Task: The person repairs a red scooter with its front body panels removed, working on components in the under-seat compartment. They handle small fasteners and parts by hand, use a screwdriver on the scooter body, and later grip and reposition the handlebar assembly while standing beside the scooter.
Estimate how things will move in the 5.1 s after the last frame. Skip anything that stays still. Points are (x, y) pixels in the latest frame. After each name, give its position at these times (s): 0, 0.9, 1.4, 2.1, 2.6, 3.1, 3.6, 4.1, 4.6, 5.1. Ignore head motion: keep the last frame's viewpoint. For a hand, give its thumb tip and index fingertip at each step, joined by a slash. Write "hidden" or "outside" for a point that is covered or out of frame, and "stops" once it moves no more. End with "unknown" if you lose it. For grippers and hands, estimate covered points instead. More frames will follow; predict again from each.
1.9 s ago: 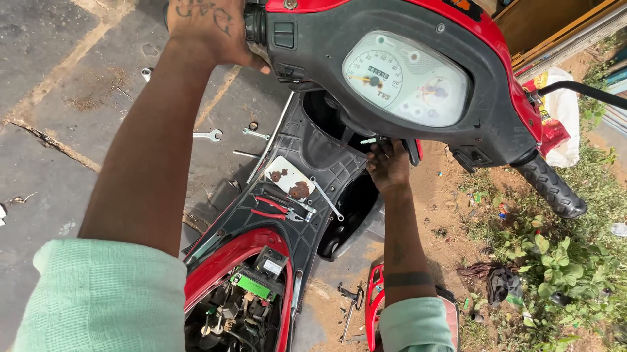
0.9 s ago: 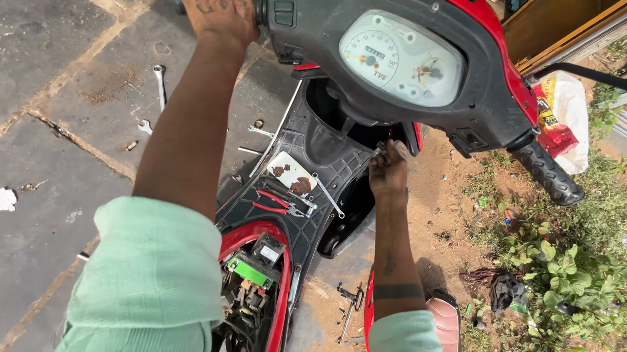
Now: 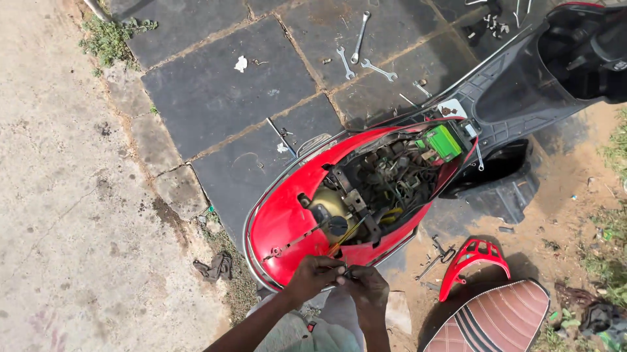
small bunch of keys: (344, 274) (245, 209) (230, 151) (266, 134) (299, 145) (287, 145) (297, 139) stops
left hand: (339, 271)/(344, 268) (243, 207)/(246, 207) (235, 147)/(236, 149) (277, 134)/(278, 131) (311, 151)/(310, 148) (340, 117)/(345, 120) (398, 41)/(404, 41) (407, 51)/(412, 54) (405, 61)/(410, 64) (399, 57)/(405, 59)
right hand: (342, 281)/(352, 275) (231, 217)/(248, 209) (215, 154)/(232, 150) (263, 128)/(275, 131) (302, 138)/(309, 141) (295, 143)/(291, 145) (301, 141)/(298, 146) (300, 148)/(299, 153) (301, 150)/(298, 153) (296, 154)/(299, 153)

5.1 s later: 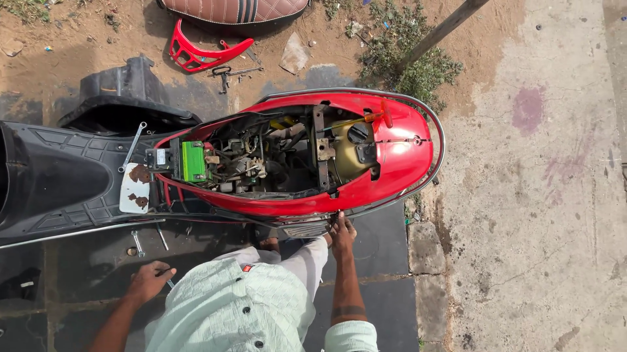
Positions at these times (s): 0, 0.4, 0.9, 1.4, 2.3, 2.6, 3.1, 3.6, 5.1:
orange T-handle screwdriver: (367, 118) (367, 118) (367, 118) (367, 118) (367, 118) (367, 118) (367, 118) (381, 115) (341, 126)
left hand: (176, 270)/(167, 266) (177, 267)/(168, 264) (232, 226)/(227, 223) (320, 180)/(314, 181) (316, 173)/(307, 171) (308, 171)/(298, 154) (320, 172)/(316, 148) (391, 114)/(375, 92) (337, 144)/(344, 138)
right hand: (344, 213)/(338, 213) (350, 215)/(333, 216) (349, 193)/(346, 197) (393, 117)/(405, 113) (333, 216)/(335, 217) (338, 213)/(337, 215) (340, 215)/(329, 221) stops

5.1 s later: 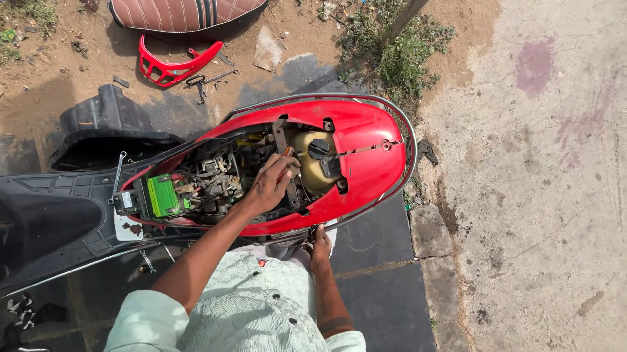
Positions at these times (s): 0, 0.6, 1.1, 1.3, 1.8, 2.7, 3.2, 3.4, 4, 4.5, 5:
orange T-handle screwdriver: (285, 156) (282, 163) hidden hidden hidden hidden hidden hidden hidden hidden (162, 279)
left hand: (289, 171)/(296, 164) (291, 167)/(293, 144) (279, 147)/(258, 120) (284, 135)/(274, 111) (281, 160)/(277, 143) (207, 195)/(197, 177) (202, 215)/(192, 195) (200, 223)/(190, 204) (177, 238)/(167, 218) (156, 259)/(143, 240) (146, 278)/(135, 275)

